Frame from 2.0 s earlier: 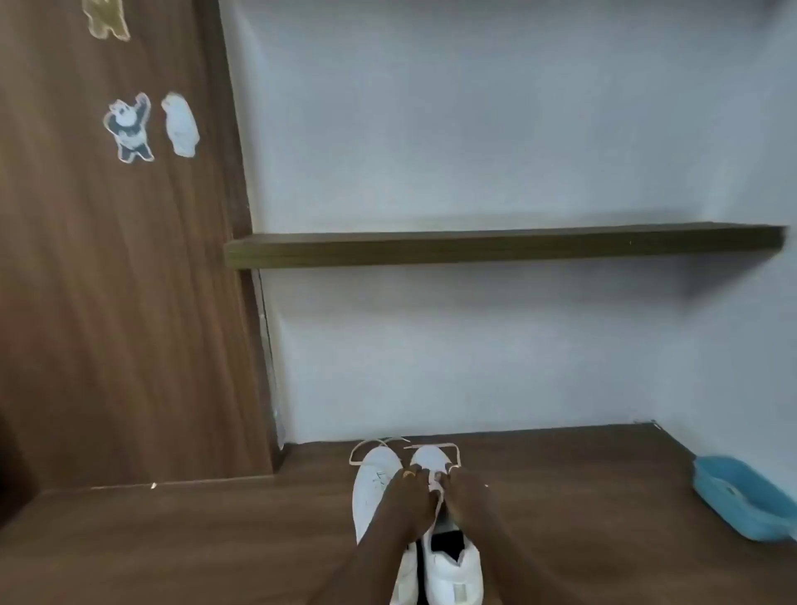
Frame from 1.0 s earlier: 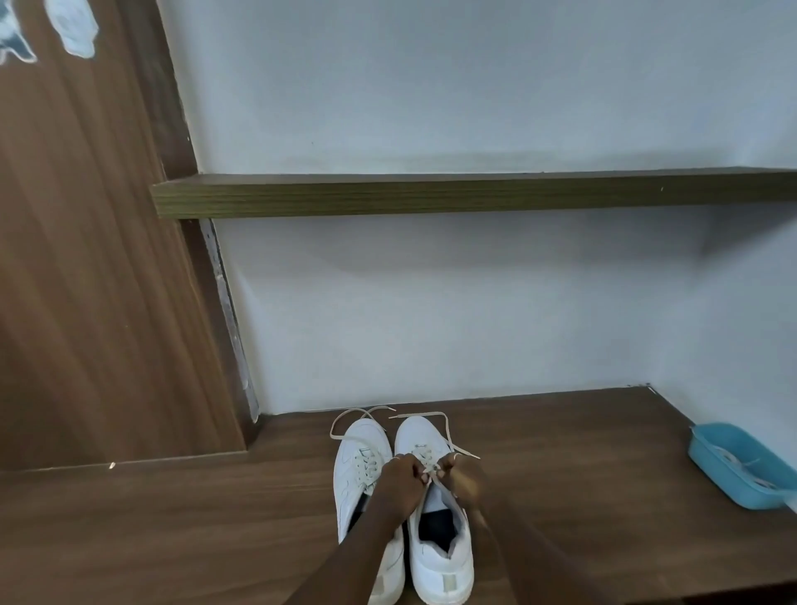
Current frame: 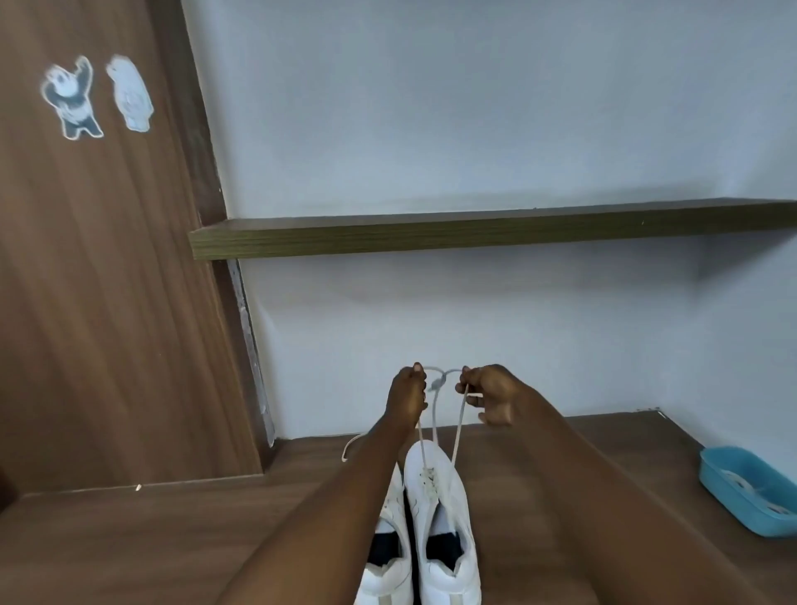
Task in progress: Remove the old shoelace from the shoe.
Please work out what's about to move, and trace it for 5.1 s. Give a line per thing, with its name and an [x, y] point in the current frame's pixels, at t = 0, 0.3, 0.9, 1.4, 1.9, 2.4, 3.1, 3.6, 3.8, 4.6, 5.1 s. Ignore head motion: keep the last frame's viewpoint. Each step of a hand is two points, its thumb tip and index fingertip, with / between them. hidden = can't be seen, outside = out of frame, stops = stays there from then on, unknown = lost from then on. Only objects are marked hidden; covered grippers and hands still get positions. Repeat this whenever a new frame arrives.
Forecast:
off-white shoelace: [442, 393] [452, 342] [492, 374] [459, 477] [470, 479] [470, 479] [464, 480] [465, 479] [469, 484] [472, 486] [450, 483]
left hand: [416, 365]/[427, 379] [413, 310]/[426, 320] [427, 324]/[426, 314] [413, 461]/[411, 456] [424, 506]/[421, 526] [422, 511]/[418, 529] [423, 511]/[412, 521] stops
right hand: [460, 375]/[458, 381] [469, 316]/[460, 313] [476, 335]/[480, 326] [460, 470]/[458, 466] [442, 505]/[435, 486] [438, 492]/[442, 496] [452, 493]/[447, 480] [468, 478]/[461, 475] [478, 485]/[476, 472] [486, 485]/[481, 483] [448, 547]/[449, 531]

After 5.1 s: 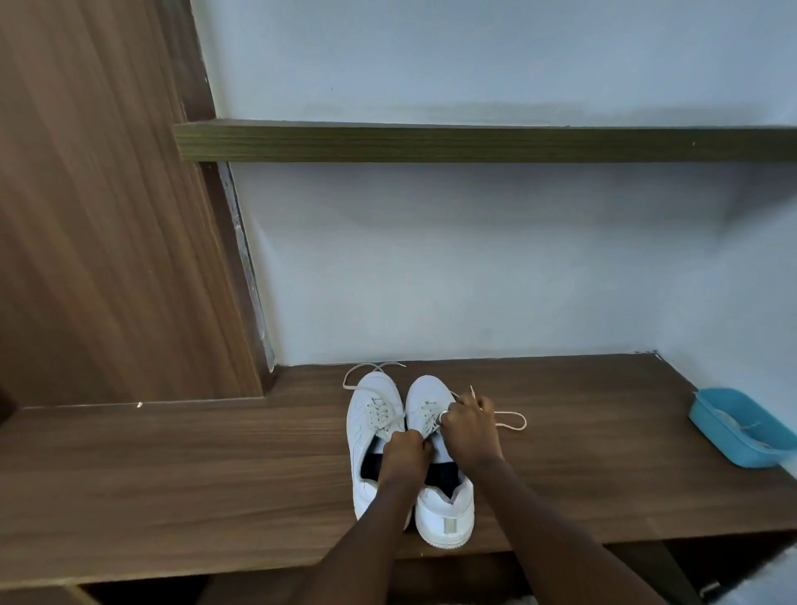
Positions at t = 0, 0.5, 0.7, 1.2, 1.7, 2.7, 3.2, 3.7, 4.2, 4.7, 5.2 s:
off-white shoelace: [453, 410] [482, 418] [467, 413] [470, 417] [450, 416] [458, 415] [477, 425] [485, 427] [483, 420] [494, 428] [494, 428]
left hand: [420, 437]/[413, 447] [421, 435]/[411, 446] [421, 435]/[412, 445] [422, 434]/[414, 446] [421, 437]/[412, 446] [421, 437]/[412, 446] [421, 435]/[411, 447] [420, 437]/[411, 446] [421, 437]/[412, 448] [430, 431]/[415, 449] [438, 424]/[432, 429]
right hand: [448, 468]/[450, 453] [510, 413]/[501, 405] [472, 426]/[463, 418] [485, 416]/[479, 413] [452, 414]/[448, 414] [464, 417]/[457, 413] [495, 419]/[495, 417] [502, 417]/[495, 419] [496, 408]/[489, 407] [446, 436]/[457, 435] [457, 455]/[453, 447]

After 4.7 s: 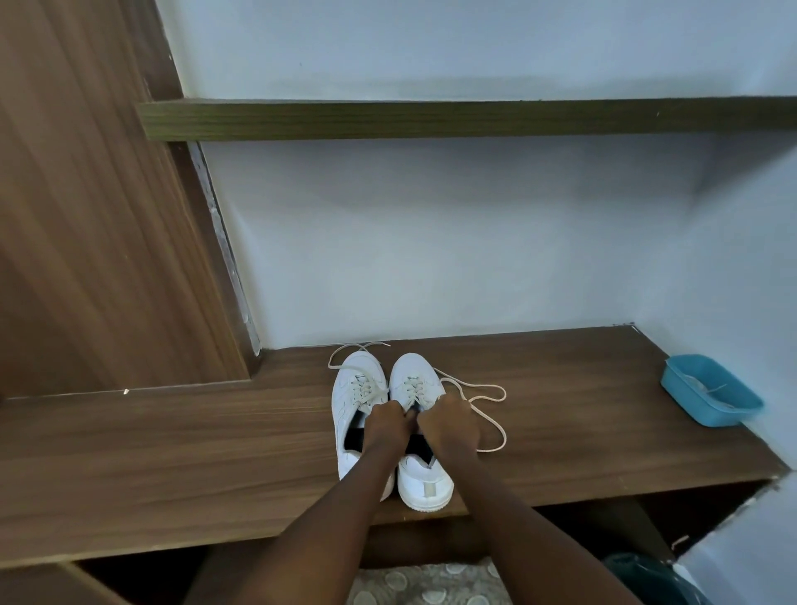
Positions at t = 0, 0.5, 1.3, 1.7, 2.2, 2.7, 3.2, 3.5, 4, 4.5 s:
off-white shoelace: [472, 399] [472, 399] [461, 398] [461, 396] [458, 396] [441, 396] [444, 397] [437, 398] [443, 397] [443, 396]
left hand: [411, 404]/[398, 422] [419, 397]/[414, 402] [412, 398]/[415, 379] [408, 393]/[404, 398] [404, 436]/[408, 431] [377, 390]/[380, 381] [401, 419]/[405, 420] [367, 393]/[370, 394] [402, 437]/[416, 399] [396, 437]/[403, 429]
right hand: [426, 408]/[438, 407] [437, 426]/[435, 419] [443, 427]/[442, 415] stops

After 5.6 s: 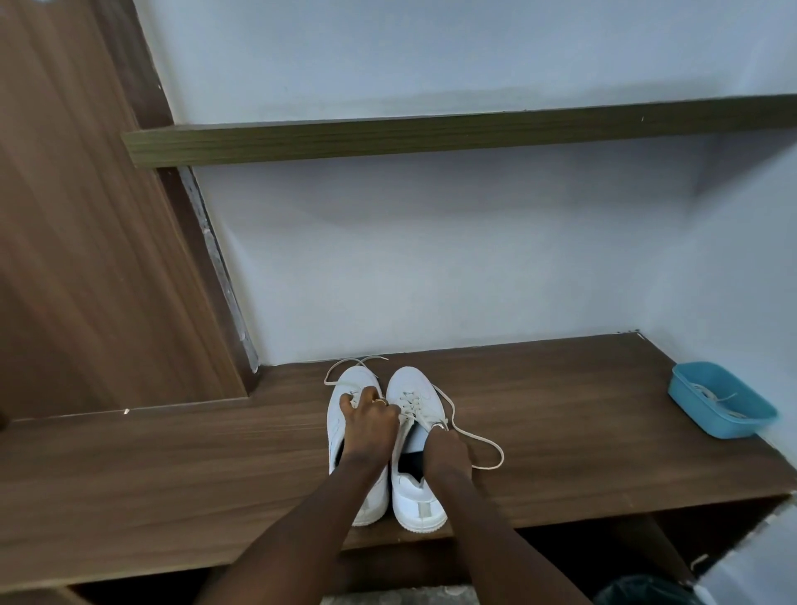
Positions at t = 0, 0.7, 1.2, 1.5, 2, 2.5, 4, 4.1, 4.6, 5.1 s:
left hand: [380, 414]/[388, 415] [393, 452]/[396, 444] [367, 413]/[373, 413] [388, 454]/[392, 433] [376, 412]/[382, 414] [395, 442]/[398, 438] [397, 420]/[402, 418] [397, 410]/[400, 413] [400, 404]/[403, 399] [394, 404]/[396, 409]

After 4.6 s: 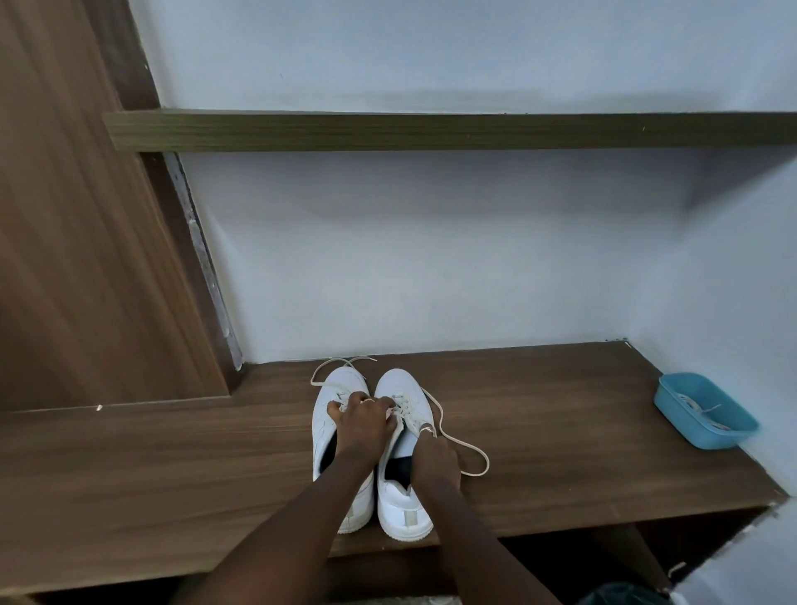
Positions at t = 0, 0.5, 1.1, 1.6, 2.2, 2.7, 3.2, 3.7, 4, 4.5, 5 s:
white sneaker: [405, 455] [404, 455] [404, 455] [406, 456] [416, 468] stops
off-white shoelace: [406, 413] [405, 413] [408, 413] [410, 414] [399, 426] [411, 426] [406, 426] [406, 428] [400, 432] [414, 427] [417, 429]
left hand: [389, 408]/[391, 403] [383, 408]/[384, 413] [379, 408]/[386, 411] [385, 443]/[395, 439] [362, 417]/[371, 407] [381, 469]/[391, 456] [378, 452]/[384, 434] [370, 455]/[378, 450] [366, 440]/[369, 432] [380, 422]/[391, 420] [390, 458]/[401, 437]
right hand: [428, 445]/[424, 433] [428, 445]/[424, 430] [428, 447]/[423, 431] [429, 442]/[426, 430] [443, 458]/[433, 442] [443, 458]/[435, 446] stops

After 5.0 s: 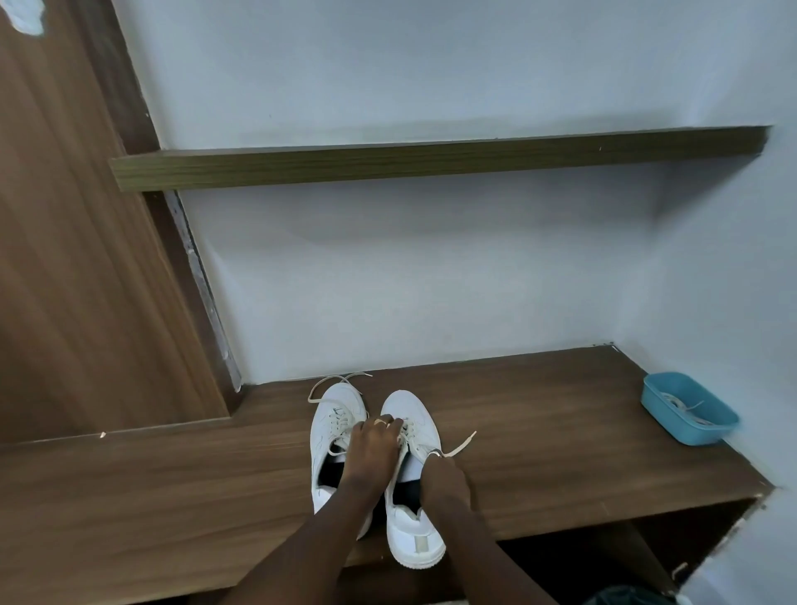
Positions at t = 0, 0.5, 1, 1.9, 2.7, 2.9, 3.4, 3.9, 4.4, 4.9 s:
off-white shoelace: [411, 438] [400, 434] [409, 436] [406, 435] [403, 433] [391, 440] [401, 433] [399, 434] [386, 438] [371, 443]
left hand: [386, 468]/[396, 446] [370, 435]/[379, 434] [393, 474]/[400, 461] [381, 481]/[386, 472] [374, 481]/[385, 468] [357, 480]/[368, 463] [386, 483]/[390, 471] [381, 431]/[384, 434] [361, 430]/[371, 425] [395, 459]/[392, 463]
right hand: [436, 469]/[431, 459] [438, 468]/[433, 458] [437, 470]/[432, 461] [437, 468]/[432, 458] [439, 470]/[433, 459] [441, 469]/[434, 459] [437, 469]/[433, 458] [438, 470]/[434, 459] [438, 468]/[433, 459] [414, 443]/[411, 439]

